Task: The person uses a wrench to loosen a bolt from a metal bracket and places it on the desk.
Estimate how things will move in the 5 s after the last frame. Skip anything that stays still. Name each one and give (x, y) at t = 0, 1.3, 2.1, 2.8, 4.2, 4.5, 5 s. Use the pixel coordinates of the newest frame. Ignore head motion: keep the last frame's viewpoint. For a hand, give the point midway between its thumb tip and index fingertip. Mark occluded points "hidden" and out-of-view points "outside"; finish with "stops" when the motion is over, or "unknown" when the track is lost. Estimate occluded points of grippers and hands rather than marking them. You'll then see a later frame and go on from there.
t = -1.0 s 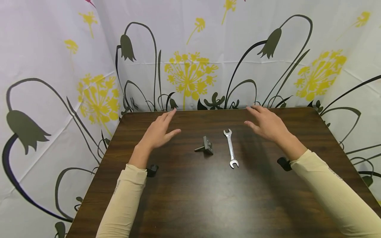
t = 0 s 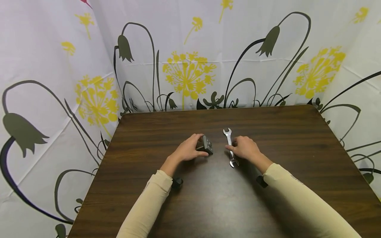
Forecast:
silver open-ended wrench: (230, 147) (234, 146) (218, 155) (207, 155) (203, 157) (216, 155) (224, 139)
gray metal bracket with bolt: (207, 145) (207, 145) (203, 135) (203, 130) (205, 129) (205, 130) (205, 132)
left hand: (199, 143) (202, 144) (198, 135) (196, 129) (197, 130) stops
right hand: (222, 145) (228, 149) (206, 150) (198, 150) (193, 152) (202, 154) (213, 142)

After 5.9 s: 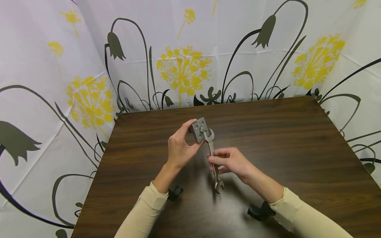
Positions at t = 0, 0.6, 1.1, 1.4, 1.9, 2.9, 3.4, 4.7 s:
silver open-ended wrench: (213, 160) (197, 160) (195, 158) (193, 159) (190, 151) (214, 157) (224, 136) (205, 152)
right hand: (201, 157) (186, 156) (188, 151) (188, 151) (185, 144) (203, 159) (212, 138) (193, 148)

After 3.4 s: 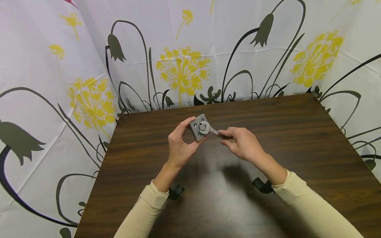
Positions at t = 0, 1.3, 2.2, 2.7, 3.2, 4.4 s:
silver open-ended wrench: (223, 135) (204, 151) (183, 148) (185, 149) (205, 154) (220, 117)
right hand: (211, 137) (192, 147) (175, 145) (177, 146) (195, 155) (212, 118)

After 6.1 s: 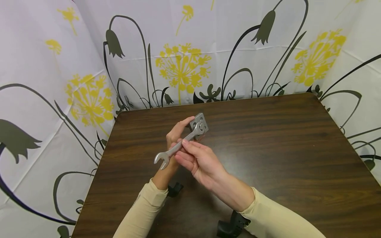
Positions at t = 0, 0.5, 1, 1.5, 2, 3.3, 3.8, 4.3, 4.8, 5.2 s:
silver open-ended wrench: (181, 144) (195, 155) (214, 146) (220, 121) (221, 109) (183, 148) (182, 139) (180, 131) (182, 136) (193, 155)
left hand: (189, 126) (189, 125) (189, 126) (192, 127) (191, 128) (187, 125) (187, 126) (179, 125) (184, 125) (186, 124)
right hand: (174, 141) (184, 154) (204, 150) (211, 120) (214, 110) (175, 143) (175, 136) (173, 129) (176, 137) (183, 154)

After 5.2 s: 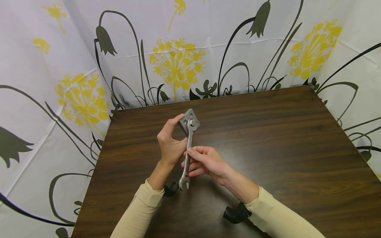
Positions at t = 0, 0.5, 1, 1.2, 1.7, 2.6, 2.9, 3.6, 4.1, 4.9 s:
silver open-ended wrench: (188, 153) (207, 145) (212, 126) (212, 118) (204, 100) (234, 125) (239, 141) (241, 148) (245, 165) (245, 165)
gray metal bracket with bolt: (189, 122) (190, 124) (188, 125) (189, 126) (195, 130) (193, 130) (192, 129) (192, 129) (193, 129) (197, 130)
left hand: (180, 122) (182, 123) (182, 125) (183, 127) (189, 130) (186, 129) (185, 129) (185, 129) (187, 129) (191, 129)
right hand: (178, 153) (197, 152) (204, 129) (206, 119) (197, 97) (225, 129) (230, 142) (231, 144) (225, 135) (190, 131)

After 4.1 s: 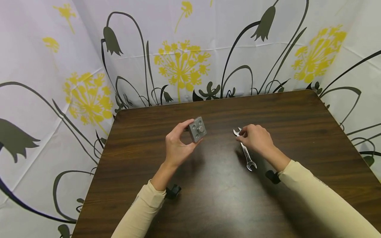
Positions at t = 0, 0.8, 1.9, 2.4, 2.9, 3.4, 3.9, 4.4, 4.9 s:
right hand: (228, 137) (194, 131) (195, 131) (195, 131) (196, 132) stops

